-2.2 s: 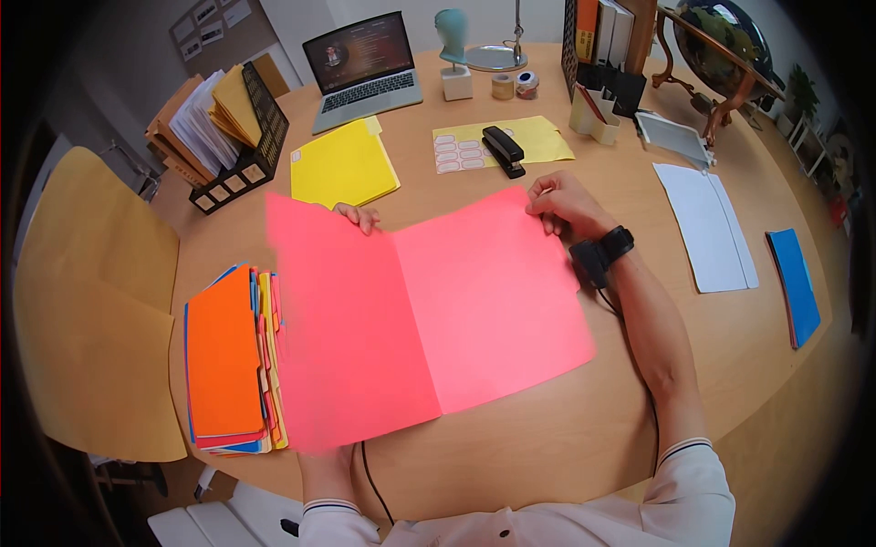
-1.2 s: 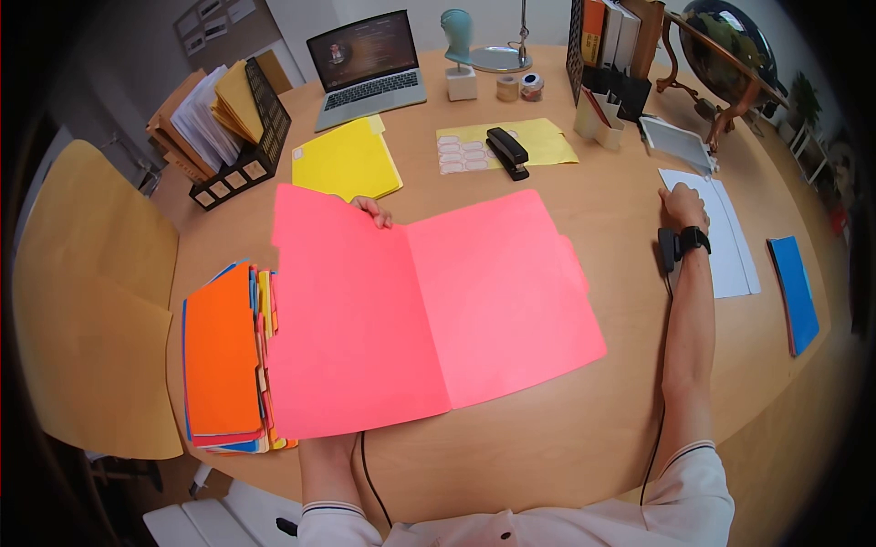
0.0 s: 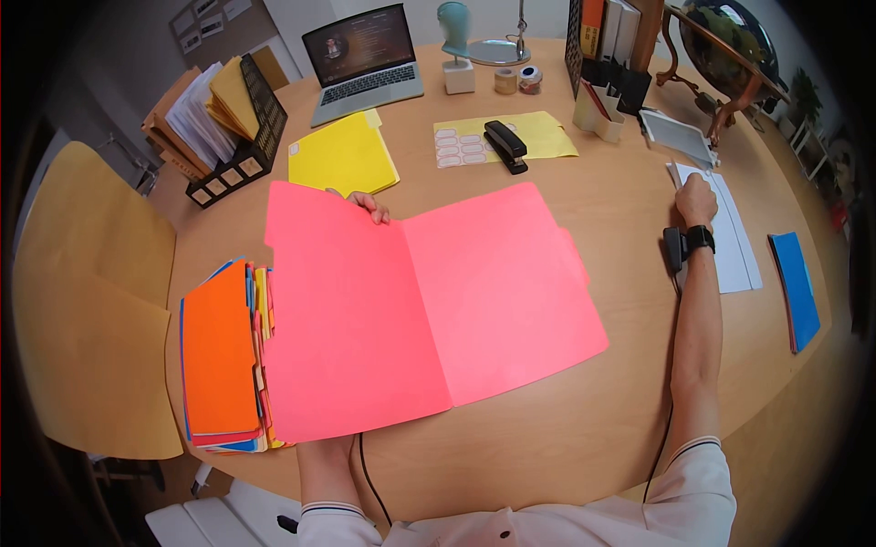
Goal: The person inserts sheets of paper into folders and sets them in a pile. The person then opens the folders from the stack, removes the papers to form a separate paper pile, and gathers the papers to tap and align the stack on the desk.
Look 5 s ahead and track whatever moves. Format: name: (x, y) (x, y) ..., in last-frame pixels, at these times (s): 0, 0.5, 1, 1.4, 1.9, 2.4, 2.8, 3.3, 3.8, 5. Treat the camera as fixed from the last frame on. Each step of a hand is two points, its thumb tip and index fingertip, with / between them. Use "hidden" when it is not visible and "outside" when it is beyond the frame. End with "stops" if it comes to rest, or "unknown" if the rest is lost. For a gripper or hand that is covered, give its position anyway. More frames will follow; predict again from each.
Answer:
pink-red file folder: (427, 312) (427, 313) (427, 313) (426, 314) (423, 315) (427, 315) (426, 314) (428, 314) (424, 313) (406, 319)
white paper sheet: (723, 230) (706, 197) (713, 187) (728, 231) (730, 234) (730, 235) (730, 230) (687, 126) (557, 183) (497, 271)
left hand: (319, 257)/(352, 275) (342, 171)/(374, 190) (325, 232)/(362, 259) (330, 189)/(370, 211) (332, 189)/(370, 210) stops
right hand: (683, 186)/(689, 185) (713, 169)/(715, 172) (722, 157)/(723, 154) (682, 197)/(690, 194) (676, 206)/(687, 196) (683, 198)/(687, 197) (690, 193)/(692, 192) (702, 114)/(707, 118) (614, 111)/(602, 115) (547, 210)/(544, 220)

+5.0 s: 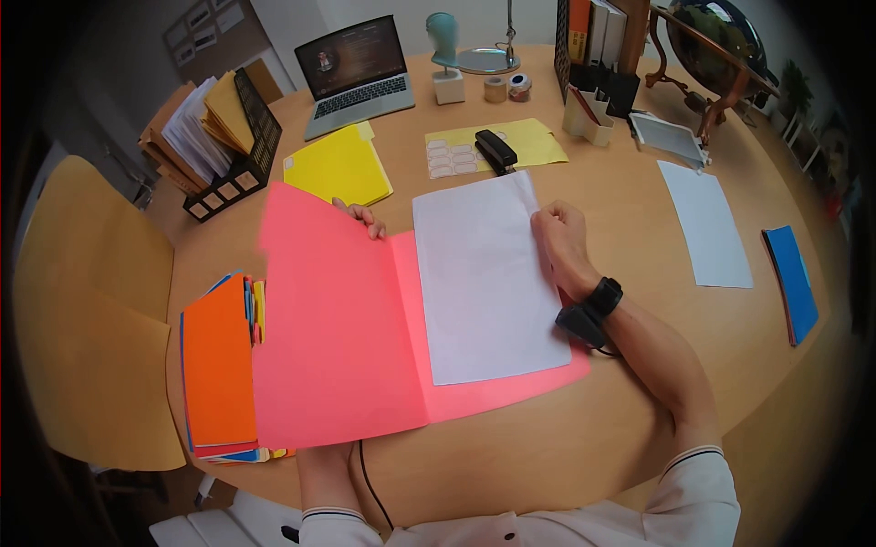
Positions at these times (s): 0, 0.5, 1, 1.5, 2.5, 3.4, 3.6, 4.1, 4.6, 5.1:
pink-red file folder: (402, 328) (394, 325) (396, 327) (395, 329) (492, 310) (510, 315) (508, 307) (486, 270) (487, 259) (489, 259)
white paper sheet: (487, 279) (476, 304) (478, 312) (476, 318) hidden hidden hidden hidden hidden hidden
left hand: (332, 198)/(367, 223) (333, 199)/(368, 221) (334, 198)/(369, 222) (337, 197)/(368, 222) (437, 252)/(416, 223) (440, 249)/(421, 240) (437, 241)/(418, 233) (434, 232)/(425, 211) (426, 228)/(424, 218) (426, 227)/(422, 216)
right hand: (538, 217)/(535, 227) (520, 235)/(524, 241) (521, 244)/(530, 250) (522, 251)/(528, 259) (522, 247)/(528, 254) (521, 222)/(532, 226) (522, 226)/(533, 233) (535, 208)/(544, 220) (531, 193)/(538, 173) (530, 197)/(512, 151)

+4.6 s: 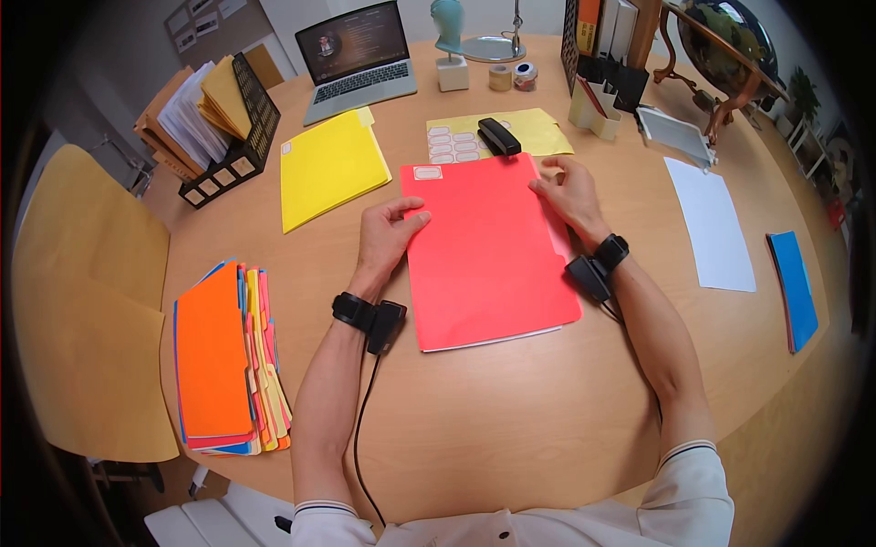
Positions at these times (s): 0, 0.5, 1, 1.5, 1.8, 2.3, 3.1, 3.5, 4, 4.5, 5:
pink-red file folder: (487, 252) (489, 251) (489, 252) (484, 253) (412, 270) (226, 352) (216, 360) stops
left hand: (425, 218)/(423, 207) (425, 216)/(422, 205) (426, 216)/(422, 204) (420, 219)/(418, 208) (343, 229)/(333, 207) (175, 329)/(170, 309) (288, 131)/(293, 136) (389, 174)/(390, 180) (376, 193)/(347, 176) (377, 193)/(329, 177) (365, 182)/(331, 184)
right hand: (535, 184)/(543, 164) (534, 189)/(517, 140) (536, 189)/(519, 143) (558, 167)/(564, 140) (558, 165)/(561, 143) (557, 169)/(557, 147) (555, 169)/(556, 147) (554, 170)/(552, 155) (550, 170)/(549, 161) stops

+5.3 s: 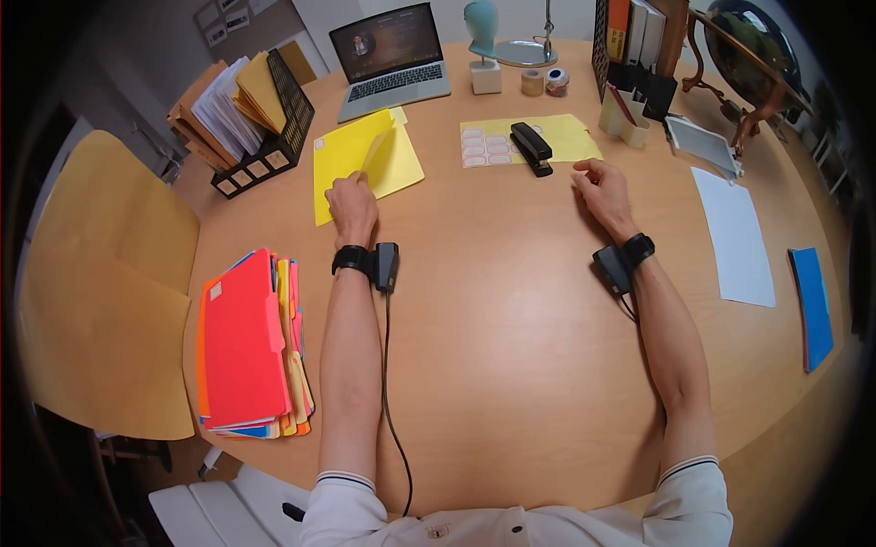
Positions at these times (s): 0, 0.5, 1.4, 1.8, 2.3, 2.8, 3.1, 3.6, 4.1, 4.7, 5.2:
white paper sheet: (735, 237) (735, 237) (735, 237) (735, 237) (735, 237) (735, 237) (735, 237) (751, 240) (708, 184) (544, 263) (511, 278)
yellow file folder: (367, 161) (376, 170) (422, 268) (482, 266) (520, 255) (541, 298) (586, 307) (466, 333) (380, 348) (449, 291) (460, 269)
left hand: (365, 176)/(360, 179) (326, 168)/(326, 193) (299, 221)/(300, 262) (393, 239)/(408, 259) (453, 287)/(456, 292) (490, 376)/(457, 366) (485, 355)/(469, 361) (475, 355)/(435, 360) (438, 328)/(409, 336) (399, 298)/(396, 301) (390, 293)/(390, 298)
right hand: (577, 176)/(576, 169) (572, 177)/(573, 175) (542, 191)/(547, 181) (558, 199)/(569, 167) (572, 186)/(583, 155) (581, 219)/(590, 220) (677, 197)/(683, 195) (717, 217)/(719, 213) (724, 161)/(728, 148) (606, 227)/(584, 221) (564, 257)/(542, 242)

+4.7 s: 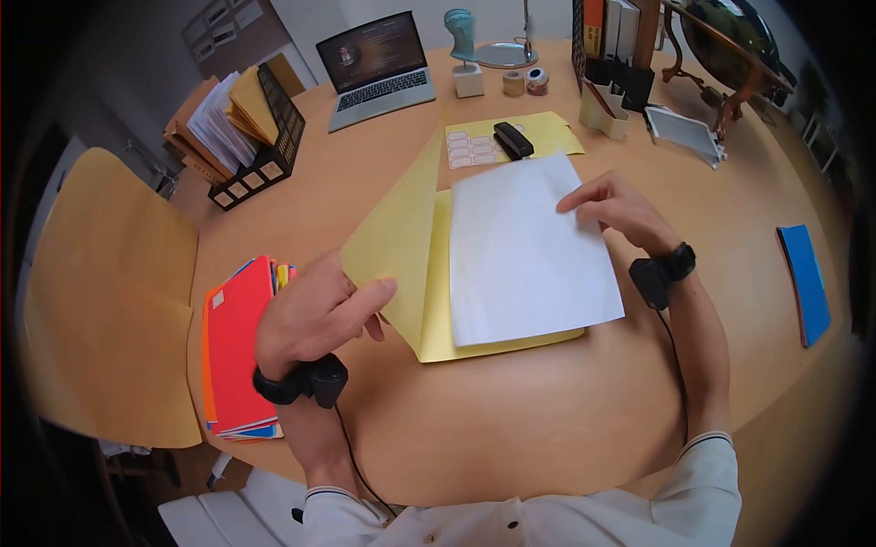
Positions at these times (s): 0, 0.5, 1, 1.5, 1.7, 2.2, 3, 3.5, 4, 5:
white paper sheet: (530, 252) (506, 267) (505, 268) (544, 191) (541, 186) (535, 184) (455, 187) (430, 193) (426, 187) (481, 168)
yellow file folder: (433, 267) (427, 256) (439, 250) (492, 265) (487, 264) (488, 266) (493, 273) (487, 274) (491, 276) (506, 256)
left hand: (392, 285)/(391, 290) (384, 282)/(385, 289) (392, 276)/(396, 285) (427, 261)/(421, 247) (432, 244)/(412, 231) (443, 253)/(410, 226) (440, 240)/(439, 231) (440, 238)/(439, 235) (435, 233)/(436, 232) (437, 228)/(435, 218)
right hand: (586, 214)/(565, 210) (549, 246)/(528, 234) (539, 257)/(514, 238) (522, 255)/(511, 237) (518, 257)/(512, 241) (544, 239)/(532, 229) (525, 238)/(517, 221) (463, 170)/(466, 164) (446, 219)/(450, 213) (547, 185)/(555, 151)

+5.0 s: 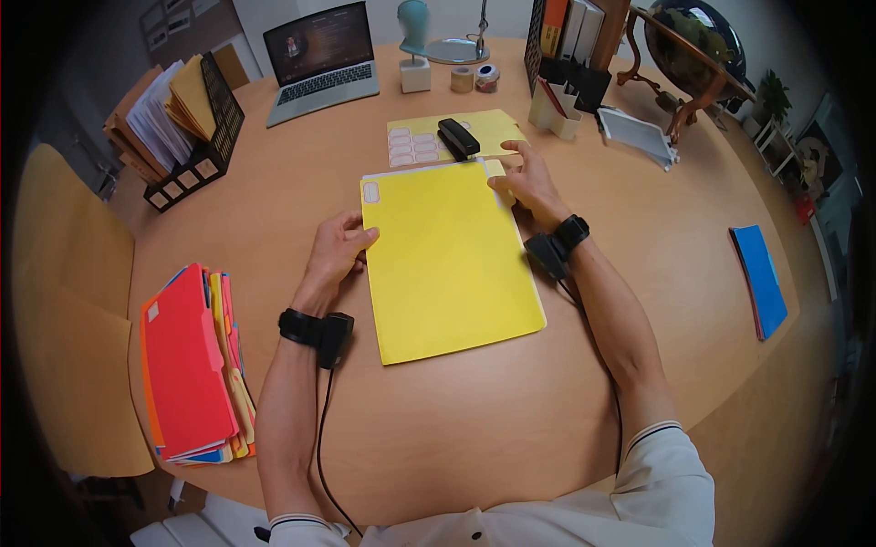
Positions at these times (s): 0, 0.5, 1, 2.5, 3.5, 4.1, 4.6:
pink-red file folder: (186, 365) (186, 365) (186, 365) (186, 365) (215, 353) (246, 333) (248, 328)
yellow file folder: (449, 260) (449, 252) (450, 253) (188, 364) (200, 348) (230, 328) (234, 326)
stack of multicolored folders: (233, 379) (233, 379) (233, 379) (233, 379) (222, 373) (238, 352) (242, 350)
left hand: (375, 231)/(373, 220) (377, 234)/(366, 212) (377, 234)/(366, 210) (141, 367)/(138, 355) (170, 363)/(167, 379) (190, 333)/(186, 352) (195, 331)/(188, 349)
right hand: (493, 186)/(503, 150) (497, 178)/(482, 135) (498, 180)/(475, 147) (518, 161)/(520, 145) (464, 188)/(468, 174) (262, 340)/(274, 322) (268, 326)/(275, 318)

